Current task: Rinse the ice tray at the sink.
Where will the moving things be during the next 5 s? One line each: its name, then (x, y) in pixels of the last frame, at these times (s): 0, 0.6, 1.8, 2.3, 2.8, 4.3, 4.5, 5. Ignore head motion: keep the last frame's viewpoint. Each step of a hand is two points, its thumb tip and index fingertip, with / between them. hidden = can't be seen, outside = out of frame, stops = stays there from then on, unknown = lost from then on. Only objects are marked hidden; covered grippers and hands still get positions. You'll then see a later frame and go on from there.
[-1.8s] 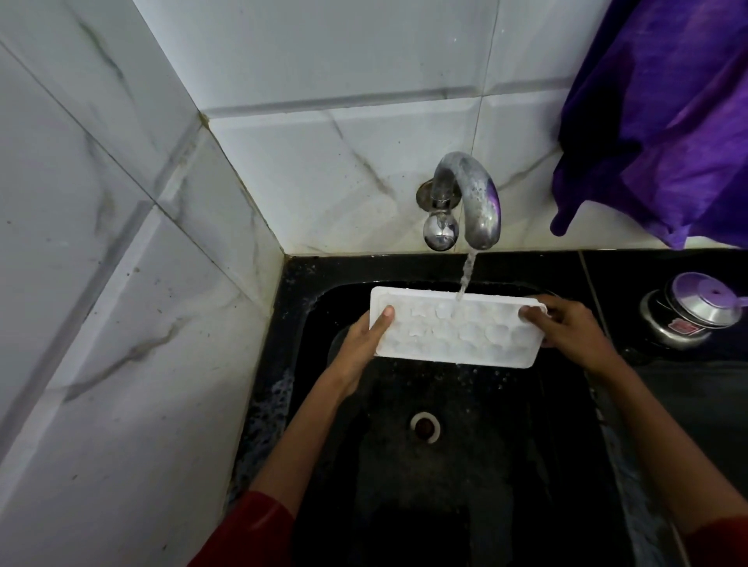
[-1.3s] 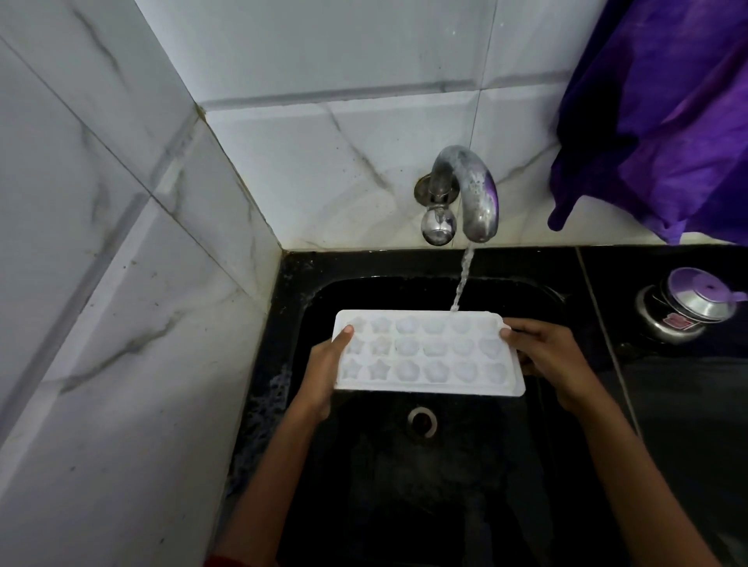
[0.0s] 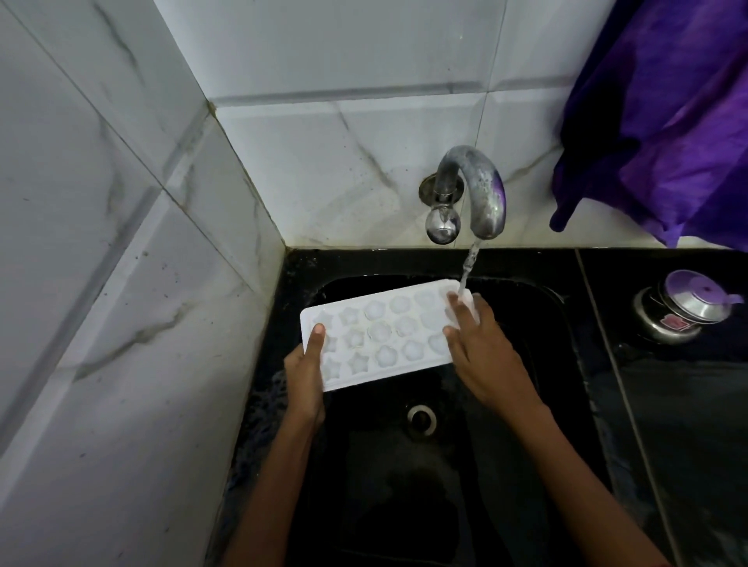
white ice tray: (389, 334) (400, 336) (408, 335) (424, 343) (419, 340) (403, 335) (408, 336) (423, 335)
left hand: (325, 328)/(339, 335) (335, 325)/(347, 334) (340, 325)/(350, 331) (355, 327)/(367, 334) (350, 325)/(362, 333) (336, 323)/(348, 330) (343, 325)/(354, 330) (353, 323)/(363, 326)
right hand: (446, 327)/(450, 294) (458, 344)/(464, 318) (454, 341)/(467, 308) (450, 329)/(463, 314) (457, 328)/(459, 308) (455, 362)/(454, 347) (457, 365)/(455, 354) (451, 341)/(460, 319)

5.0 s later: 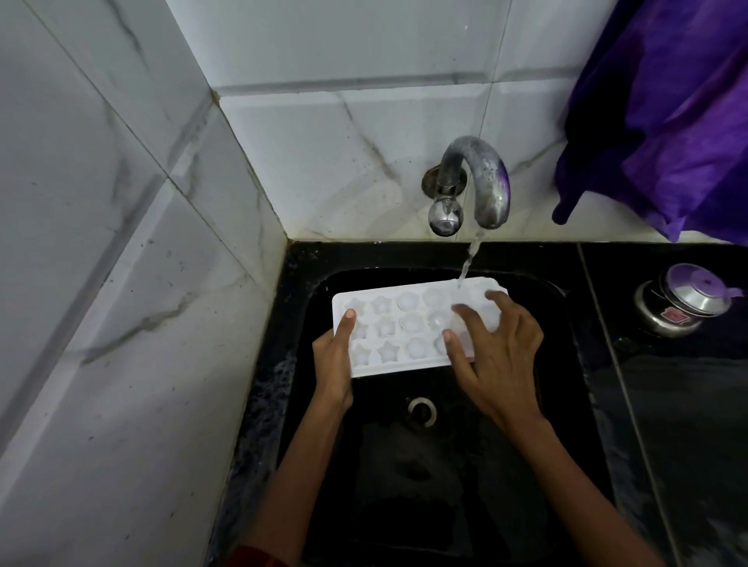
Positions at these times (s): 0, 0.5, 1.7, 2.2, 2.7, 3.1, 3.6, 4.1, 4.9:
white ice tray: (424, 326) (444, 328) (425, 324) (435, 330) (430, 325) (434, 329) (437, 331) stops
left hand: (356, 314)/(365, 318) (372, 310)/(384, 316) (358, 308)/(368, 313) (366, 312)/(376, 320) (363, 309)/(373, 316) (364, 310)/(375, 316) (368, 314)/(379, 318) stops
right hand: (453, 331)/(462, 310) (447, 318)/(457, 300) (458, 340)/(452, 316) (453, 347)/(447, 327) (454, 365)/(447, 352) (459, 363)/(447, 355) (422, 355)/(420, 330) (433, 349)/(425, 332) (431, 329)/(425, 307)

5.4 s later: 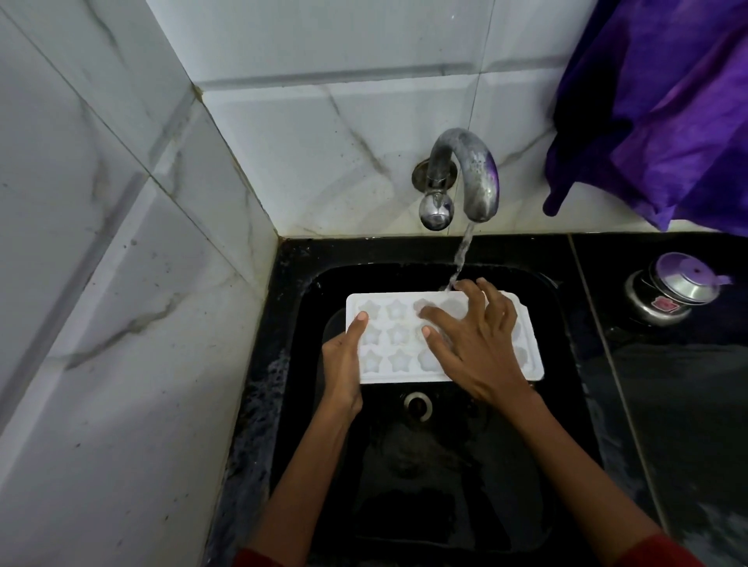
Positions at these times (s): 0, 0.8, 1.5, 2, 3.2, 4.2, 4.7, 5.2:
white ice tray: (442, 337) (431, 324) (432, 332) (433, 328) (451, 338) (462, 335) (490, 331) (487, 326)
left hand: (370, 317)/(382, 323) (361, 306)/(373, 313) (361, 311)/(374, 319) (361, 309)/(374, 314) (377, 319)/(391, 326) (389, 314)/(403, 323) (414, 308)/(426, 322) (413, 304)/(425, 320)
right hand: (430, 327)/(427, 311) (428, 353)/(420, 322) (435, 355)/(419, 335) (429, 377)/(420, 355) (399, 340)/(406, 314) (419, 326)/(420, 310) (443, 316)/(446, 304) (445, 317)/(443, 301)

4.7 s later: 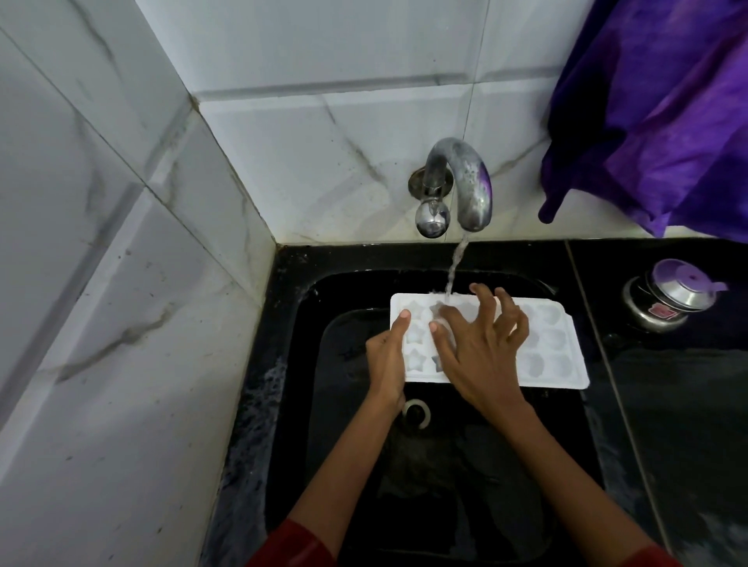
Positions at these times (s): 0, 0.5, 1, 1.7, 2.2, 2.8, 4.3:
white ice tray: (486, 339) (484, 334) (481, 331) (494, 343) (487, 330) (487, 317) (483, 315)
left hand: (411, 316)/(422, 329) (409, 312)/(421, 328) (408, 312)/(422, 327) (420, 322)/(434, 339) (416, 309)/(430, 325) (413, 298)/(425, 316) (413, 295)/(428, 311)
right hand: (439, 324)/(442, 312) (441, 325)/(440, 308) (441, 343)/(437, 331) (455, 347)/(452, 339) (449, 343)/(446, 325) (449, 330)/(442, 317) (449, 354)/(448, 338)

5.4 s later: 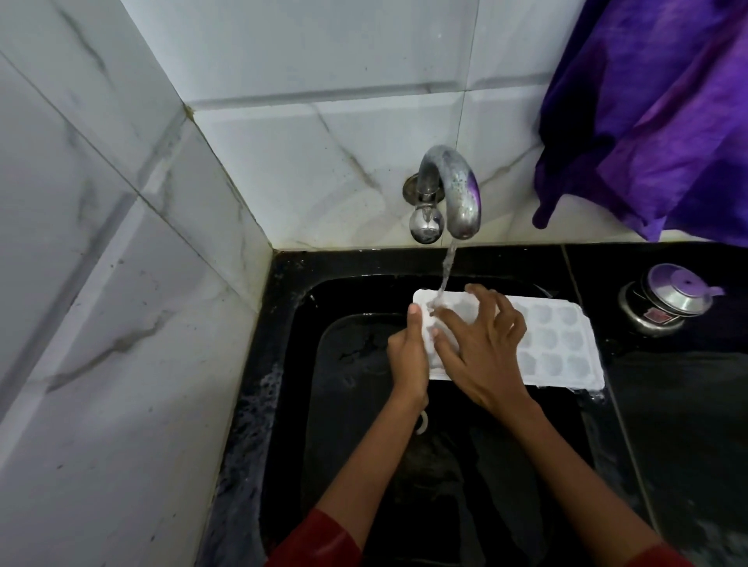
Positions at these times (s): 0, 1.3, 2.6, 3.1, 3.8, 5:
white ice tray: (506, 339) (503, 330) (503, 320) (499, 321) (494, 306) (493, 298)
left hand: (418, 306)/(439, 330) (414, 302)/(439, 322) (414, 294)/(439, 317) (414, 298)/(438, 316) (408, 288)/(434, 304) (409, 278)/(433, 296)
right hand: (440, 327)/(440, 308) (432, 320)/(435, 300) (443, 335)/(437, 319) (441, 335)/(433, 315) (443, 347)/(441, 331) (438, 343)/(439, 324)

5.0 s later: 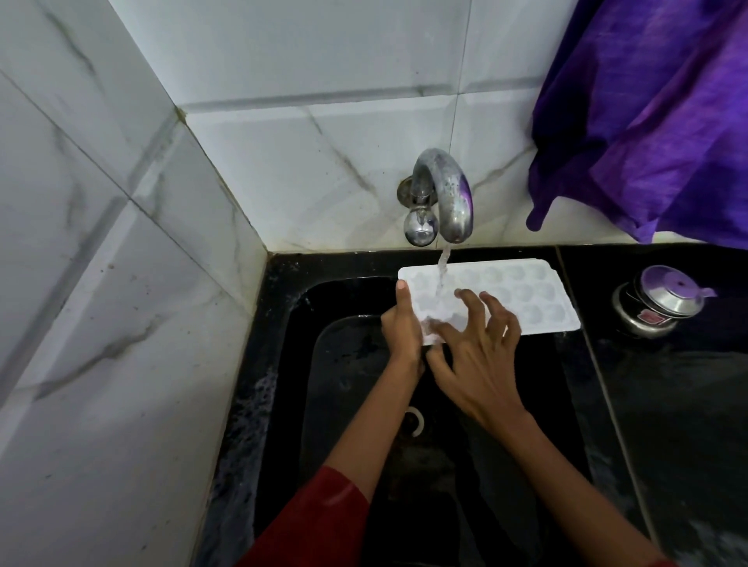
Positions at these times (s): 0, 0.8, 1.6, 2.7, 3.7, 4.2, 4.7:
white ice tray: (487, 300) (466, 312) (440, 332) (434, 334) (422, 356) (423, 382) (428, 381)
left hand: (404, 281)/(427, 299) (381, 290)/(402, 304) (357, 311)/(379, 325) (336, 312)/(380, 313) (339, 327)/(356, 340) (349, 357)/(350, 374) (356, 353)/(356, 374)
right hand: (432, 347)/(433, 326) (441, 361)/(432, 335) (436, 241)/(438, 244) (505, 344)/(498, 313) (423, 228)/(436, 231) (415, 220)/(414, 220) (429, 221)/(416, 221)

